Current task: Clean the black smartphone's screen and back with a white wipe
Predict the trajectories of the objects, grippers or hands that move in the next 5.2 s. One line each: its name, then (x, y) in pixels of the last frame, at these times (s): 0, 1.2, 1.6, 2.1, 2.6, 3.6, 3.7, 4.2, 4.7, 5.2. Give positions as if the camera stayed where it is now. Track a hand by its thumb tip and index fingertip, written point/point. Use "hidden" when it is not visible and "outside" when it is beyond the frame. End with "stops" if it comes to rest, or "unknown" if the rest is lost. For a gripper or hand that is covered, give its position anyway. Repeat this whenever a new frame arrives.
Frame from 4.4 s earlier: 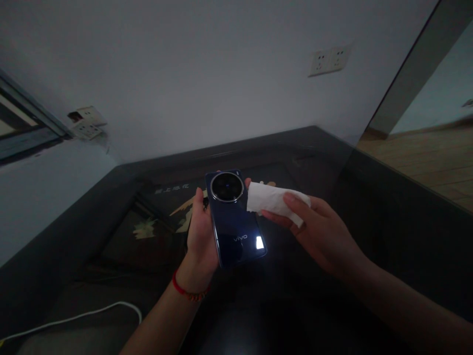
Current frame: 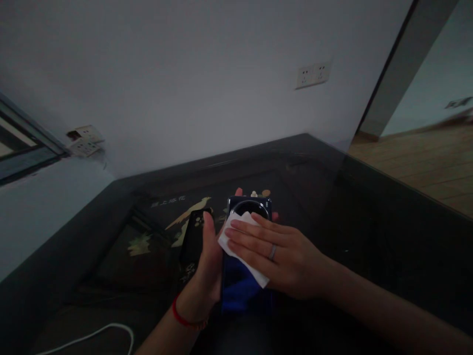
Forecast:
dark blue-backed smartphone: (247, 254) (216, 230) (227, 239) (233, 239) (254, 250) (249, 247) (246, 248) (243, 253) (241, 261) (228, 255)
white folded wipe: (243, 246) (305, 173) (270, 229) (275, 230) stops
black phone case: (192, 239) (192, 239) (192, 239) (192, 239) (197, 240) (224, 245) (226, 250) (236, 256) (239, 264) (227, 257)
left hand: (209, 209)/(244, 198) (194, 201)/(219, 195) (214, 206)/(232, 208) (232, 218)/(218, 205) (202, 224)/(204, 218) (224, 248)/(223, 234) (227, 250)/(224, 236) (229, 253)/(231, 238) (241, 265)/(232, 241) (227, 257)/(225, 240)
right hand: (251, 263)/(227, 246) (319, 168)/(296, 167) (271, 245)/(262, 230) (239, 265)/(234, 250) (267, 243)/(261, 253) (263, 251)/(254, 255) (261, 254)/(253, 256) (256, 256)/(253, 264) (256, 271)/(272, 279) (245, 291)/(248, 296)

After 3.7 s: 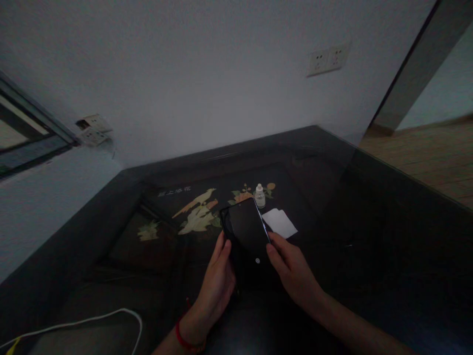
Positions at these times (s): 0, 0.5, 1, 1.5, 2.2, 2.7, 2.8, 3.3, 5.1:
dark blue-backed smartphone: (251, 239) (248, 244) (245, 251) (233, 245) (234, 247) (257, 269) (255, 270) (260, 273) (247, 226)
black phone case: (231, 240) (240, 246) (243, 253) (232, 247) (233, 249) (256, 270) (254, 271) (259, 274) (247, 227)
left hand: (232, 240)/(230, 227) (234, 243)/(236, 229) (246, 254)/(237, 232) (233, 247)/(230, 231) (233, 246)/(233, 233) (252, 274)/(253, 244) (253, 275)/(253, 245) (256, 277)/(255, 245) (241, 231)/(236, 217)
right hand: (265, 245)/(258, 246) (261, 247)/(257, 254) (260, 260)/(275, 269) (249, 279)/(252, 283) (246, 273)/(256, 286) (267, 232)/(258, 228) (267, 234)/(256, 232) (269, 232)/(261, 237) (256, 243)/(256, 220)

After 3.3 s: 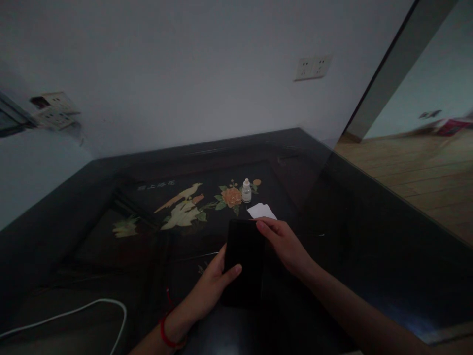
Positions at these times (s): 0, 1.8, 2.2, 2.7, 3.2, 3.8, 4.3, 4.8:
dark blue-backed smartphone: (245, 260) (233, 219) (230, 218) stops
white folded wipe: (262, 212) (262, 212) (262, 212) (251, 219) (248, 216) stops
black phone case: (244, 261) (233, 220) (230, 219) stops
left hand: (241, 264)/(241, 236) (227, 224)/(222, 211) (222, 225)/(215, 210) (212, 222)/(219, 208) (212, 224)/(220, 209) (189, 208)/(193, 210) (191, 205)/(187, 224) (189, 205)/(189, 224)
right hand: (254, 222)/(247, 227) (241, 234)/(242, 213) (244, 230)/(241, 214) (265, 230)/(253, 223) (248, 195)/(249, 188) (284, 189)/(286, 188) (284, 195)/(291, 204) (280, 195)/(282, 201)

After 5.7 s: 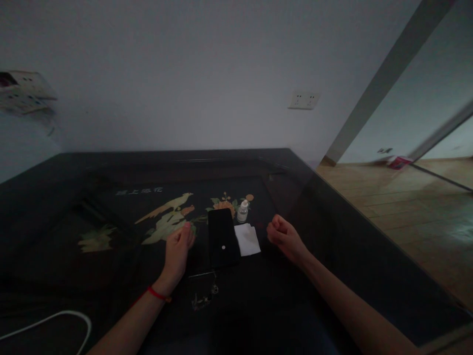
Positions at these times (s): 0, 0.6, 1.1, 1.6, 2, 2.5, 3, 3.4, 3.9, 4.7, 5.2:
dark blue-backed smartphone: (222, 236) (223, 236) (222, 236) (222, 237) (222, 237) (222, 236) (219, 229) (217, 253) (208, 260) stops
black phone case: (222, 237) (223, 237) (222, 237) (222, 238) (222, 238) (222, 237) (219, 230) (217, 254) (208, 260) stops
left hand: (189, 222)/(184, 242) (204, 230)/(202, 217) (216, 240)/(205, 216) (214, 245)/(204, 216) (215, 249)/(210, 219) (214, 242)/(208, 220) (220, 243)/(209, 222) (211, 267)/(208, 234) (191, 248)/(189, 247) (181, 259)/(178, 258) (186, 251)/(180, 256)
right hand: (267, 230)/(277, 230) (237, 237)/(235, 221) (236, 242)/(231, 227) (238, 242)/(231, 225) (236, 245)/(230, 230) (236, 241)/(231, 226) (233, 239)/(231, 224) (251, 234)/(247, 220) (244, 270)/(239, 244) (248, 274)/(241, 250) (249, 279)/(239, 250)

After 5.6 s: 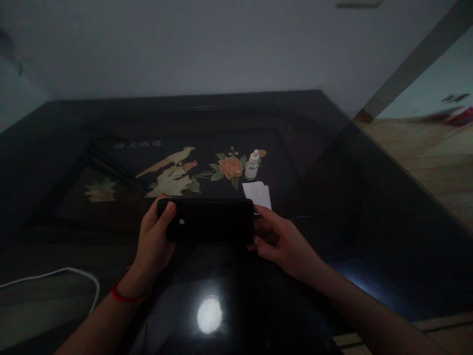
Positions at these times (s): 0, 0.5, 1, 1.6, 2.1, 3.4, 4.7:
dark blue-backed smartphone: (206, 221) (210, 224) (214, 228) (212, 229) (212, 222) (233, 240) (201, 247)
black phone case: (206, 221) (210, 224) (214, 228) (212, 228) (212, 218) (228, 237) (165, 219)
left hand: (177, 202)/(173, 210) (181, 207)/(177, 212) (184, 212)/(180, 217) (185, 212)/(179, 214) (183, 202)/(180, 208) (217, 257)/(233, 215) (183, 231)/(165, 196)
right hand: (253, 243)/(241, 208) (260, 227)/(244, 209) (262, 229)/(242, 213) (263, 236)/(241, 221) (260, 222)/(249, 206) (266, 216)/(266, 200) (216, 205)/(256, 155)

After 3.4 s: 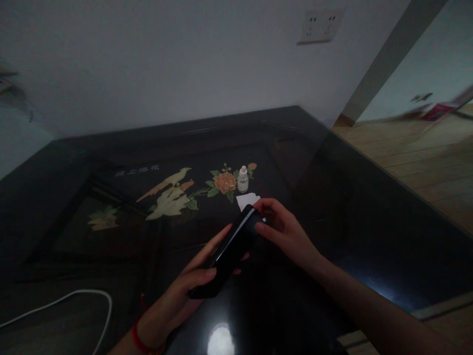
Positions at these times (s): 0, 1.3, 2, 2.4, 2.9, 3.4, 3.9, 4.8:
dark blue-backed smartphone: (228, 249) (207, 241) (214, 216) (216, 211) (224, 219) stops
black phone case: (223, 248) (174, 231) (180, 219) (184, 217) (180, 219) stops
left hand: (214, 266)/(227, 228) (183, 246)/(165, 217) (169, 218)/(166, 199) (169, 219)/(170, 202) (182, 201)/(186, 187) (244, 182)/(238, 176) stops
right hand: (255, 224)/(255, 210) (210, 220)/(241, 172) (205, 193)/(210, 183) (204, 187)/(211, 179) (218, 167)/(221, 158) (239, 171)/(241, 165) (237, 168)/(240, 168) (236, 167)/(237, 163)

